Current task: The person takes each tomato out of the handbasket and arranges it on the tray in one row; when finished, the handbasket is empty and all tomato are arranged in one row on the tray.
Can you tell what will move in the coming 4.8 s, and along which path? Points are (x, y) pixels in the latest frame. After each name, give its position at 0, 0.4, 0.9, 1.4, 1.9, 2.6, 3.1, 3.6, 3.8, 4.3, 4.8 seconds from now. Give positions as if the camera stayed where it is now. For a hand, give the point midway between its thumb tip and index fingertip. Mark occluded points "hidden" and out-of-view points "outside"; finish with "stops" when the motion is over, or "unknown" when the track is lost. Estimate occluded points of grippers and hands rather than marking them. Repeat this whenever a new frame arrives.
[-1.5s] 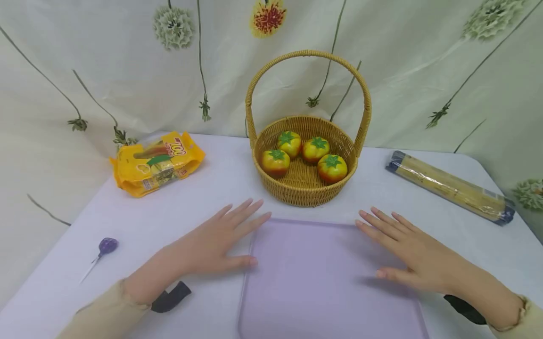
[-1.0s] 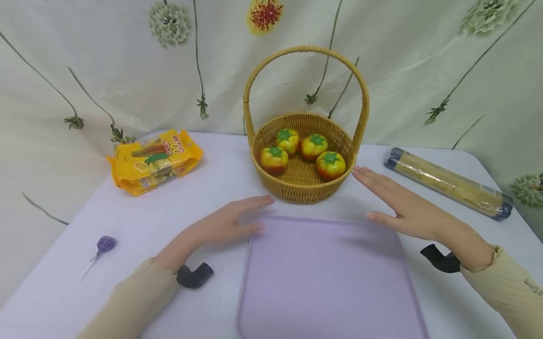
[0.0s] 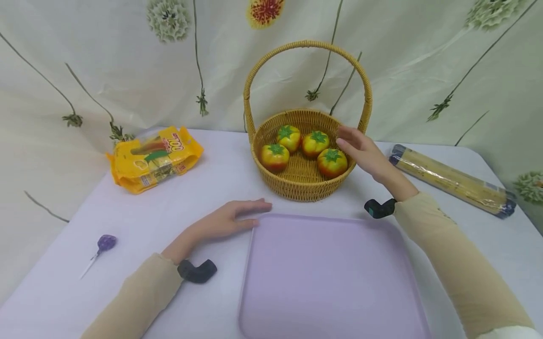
yellow-red tomato: (332, 163) (332, 163) (332, 163) (332, 163) (331, 164) (328, 165) (326, 167) (325, 164) (325, 160) (322, 163) (292, 219)
right hand: (327, 135) (323, 139) (320, 145) (316, 149) (315, 153) (311, 161) (309, 162) (309, 158) (311, 152) (308, 156) (275, 216)

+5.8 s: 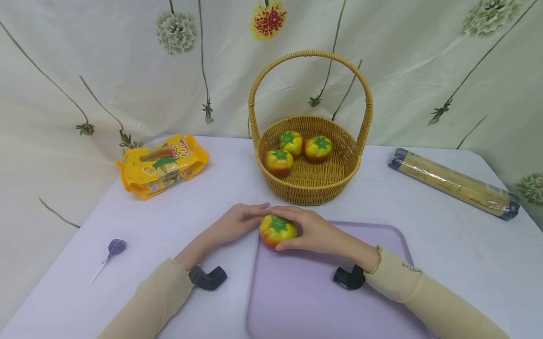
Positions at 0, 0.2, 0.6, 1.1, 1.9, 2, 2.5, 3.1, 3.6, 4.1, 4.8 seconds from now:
right hand: (261, 229) (262, 229) (263, 226) (262, 225) (266, 196) (271, 182) (288, 145) (289, 147) (281, 151) (278, 154) (274, 157)

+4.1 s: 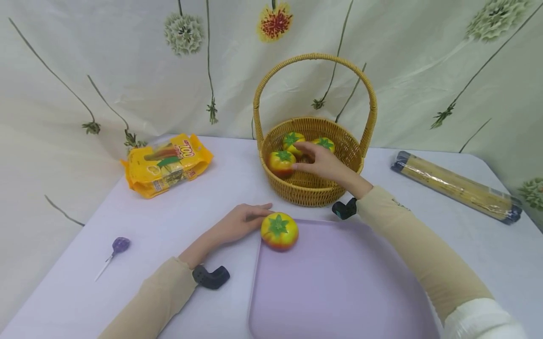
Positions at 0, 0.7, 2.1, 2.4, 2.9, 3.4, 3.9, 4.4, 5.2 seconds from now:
yellow-red tomato: (282, 164) (282, 164) (283, 165) (283, 165) (283, 166) (284, 162) (293, 163) (308, 199) (320, 227)
right hand: (282, 155) (277, 158) (273, 163) (273, 163) (273, 164) (274, 158) (287, 161) (303, 197) (313, 225)

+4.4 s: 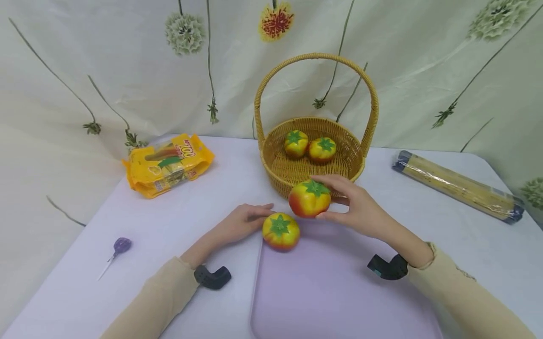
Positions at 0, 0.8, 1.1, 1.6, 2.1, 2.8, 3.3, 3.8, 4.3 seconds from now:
yellow-red tomato: (310, 199) (322, 227) (321, 229) (319, 231) stops
right hand: (304, 197) (314, 225) (313, 227) (312, 230) (313, 230) (323, 162) (320, 135) (317, 134) (314, 138)

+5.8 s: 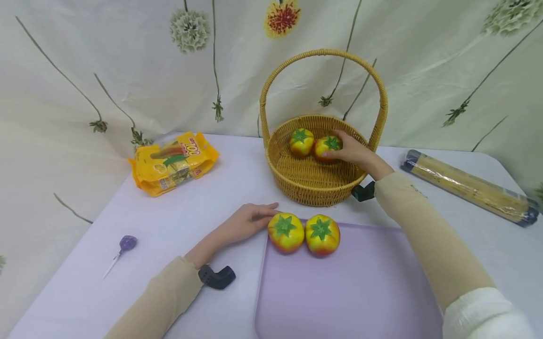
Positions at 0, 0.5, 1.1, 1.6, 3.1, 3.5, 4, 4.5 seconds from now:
yellow-red tomato: (327, 149) (326, 151) (325, 152) (328, 147) (358, 214) (364, 236) (358, 238) (357, 238)
right hand: (317, 143) (316, 148) (315, 149) (317, 145) (348, 210) (351, 231) stops

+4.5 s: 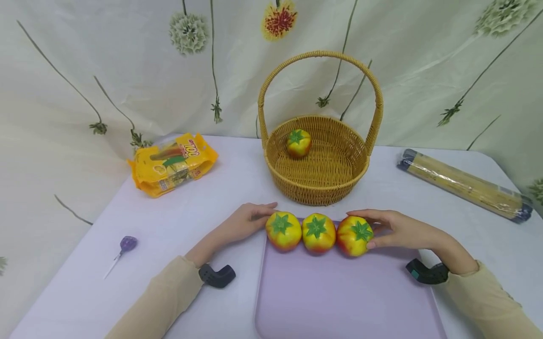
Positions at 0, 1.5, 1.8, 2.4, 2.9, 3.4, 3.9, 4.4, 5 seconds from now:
right hand: (346, 229) (325, 130) (303, 110) (301, 116) (295, 122) (291, 131) (292, 137) (288, 145) (287, 146)

